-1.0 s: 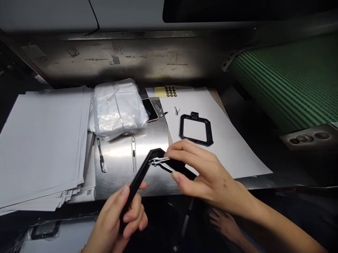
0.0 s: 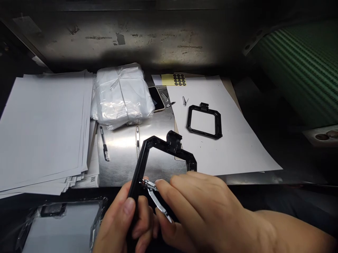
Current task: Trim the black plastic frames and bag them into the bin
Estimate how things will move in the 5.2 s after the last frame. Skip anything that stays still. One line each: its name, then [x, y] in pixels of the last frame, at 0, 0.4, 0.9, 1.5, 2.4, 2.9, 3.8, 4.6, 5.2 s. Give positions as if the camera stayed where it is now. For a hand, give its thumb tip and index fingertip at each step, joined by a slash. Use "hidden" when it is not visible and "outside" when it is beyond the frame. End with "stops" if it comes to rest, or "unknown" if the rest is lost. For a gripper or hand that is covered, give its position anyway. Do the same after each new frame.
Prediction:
black plastic frame: [161, 190] [162, 193] [166, 194] [162, 192] [167, 194] [168, 195] [164, 194] [145, 178] [136, 173]
silver nail clipper: [155, 193] [156, 195] [159, 192] [156, 194] [158, 187] [159, 184] [154, 188] [194, 152] [193, 156]
left hand: [133, 191]/[150, 197] [135, 193]/[150, 184] [130, 197]/[153, 202] [136, 192]/[154, 194] [135, 194]/[154, 190] [136, 190]/[153, 201] [132, 194]/[141, 234] [112, 179]/[127, 170] [106, 185]/[116, 173]
right hand: [161, 200]/[159, 193] [165, 202]/[164, 211] [172, 213]/[162, 199] [162, 207]/[161, 207] [164, 205]/[168, 196] [165, 198]/[162, 195] [159, 203]/[161, 198] [196, 157]/[193, 152] [166, 166]/[158, 160]

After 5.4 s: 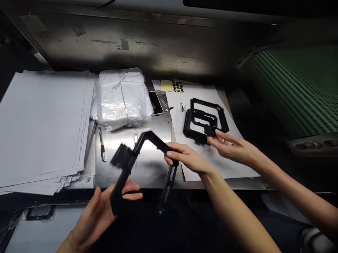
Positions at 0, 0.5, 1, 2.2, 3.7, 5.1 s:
black plastic frame: [145, 176] [124, 189] [120, 184] stops
slim craft knife: [136, 138] [136, 138] [140, 150] [148, 155] [153, 160] [157, 146]
left hand: [103, 181]/[131, 179] [109, 187]/[116, 187] [103, 182]/[110, 185] [105, 185]/[110, 189] stops
right hand: [164, 154]/[155, 153] [136, 149]/[129, 148] [147, 152]/[139, 149] [143, 157]/[140, 161] [140, 162]/[144, 166] [129, 162]/[131, 167]

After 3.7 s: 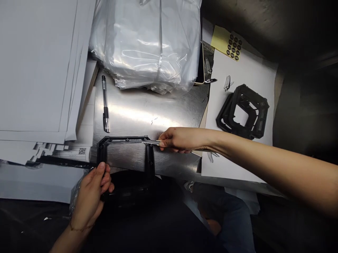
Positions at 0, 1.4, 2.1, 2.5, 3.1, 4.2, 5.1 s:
black plastic frame: [126, 171] [126, 170] [125, 170] [126, 173] [110, 199] [170, 252] outside
slim craft knife: [177, 145] [180, 126] stops
clear plastic bag: hidden hidden hidden hidden [158, 18] [155, 194] outside
left hand: [106, 162]/[111, 169] [107, 163]/[112, 168] [104, 163]/[111, 170] [99, 163]/[110, 166] [52, 182]/[68, 198] [167, 223]/[156, 232] outside
right hand: [159, 145]/[164, 152] [143, 141]/[143, 146] [137, 182]/[138, 180] [167, 186]/[150, 185] [165, 83]/[164, 75] outside/[171, 231] unknown

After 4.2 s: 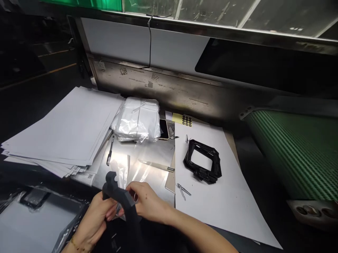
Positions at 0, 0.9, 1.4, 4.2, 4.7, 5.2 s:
black plastic frame: [123, 211] outside outside hidden hidden hidden
clear plastic bag: [121, 179] [58, 213] outside hidden hidden hidden
black plastic frame: [203, 160] [203, 160] [203, 160] [203, 160] [202, 157] [189, 163]
left hand: [123, 193]/[118, 201] outside/[36, 236] outside unknown
right hand: [119, 213]/[125, 202] [22, 228]/[38, 225] outside unknown

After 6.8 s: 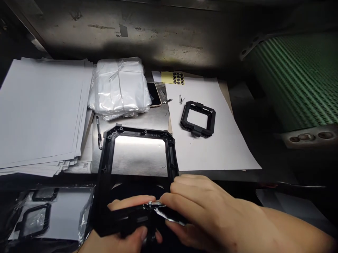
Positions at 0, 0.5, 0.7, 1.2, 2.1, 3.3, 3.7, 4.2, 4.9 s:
silver nail clipper: [163, 210] [156, 205] [158, 196] [158, 204] [150, 199] hidden [161, 144] stops
slim craft knife: hidden hidden hidden hidden hidden [151, 130] [143, 148] stops
black plastic frame: [136, 179] [135, 177] [136, 175] [136, 173] [140, 172] [125, 170] stops
left hand: [149, 223]/[155, 198] [143, 220]/[150, 196] [143, 218]/[153, 195] [144, 214]/[154, 192] [142, 211]/[154, 190] [116, 174]/[118, 183] stops
right hand: [172, 219]/[175, 215] [172, 211]/[164, 210] [175, 207]/[165, 199] [163, 207]/[165, 208] [159, 203]/[157, 206] [149, 131]/[147, 132] [138, 148]/[131, 148] stops

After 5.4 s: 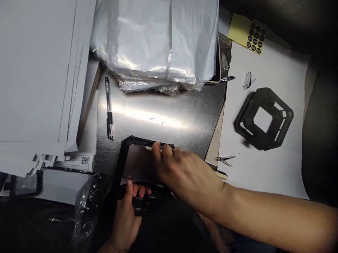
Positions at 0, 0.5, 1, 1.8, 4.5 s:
slim craft knife: [182, 160] [191, 162] [179, 157] [182, 126] [182, 126]
right hand: [171, 157]/[157, 147] [183, 160]/[167, 153] [167, 155]/[173, 165] [143, 143]/[144, 145] [192, 13]/[188, 25]

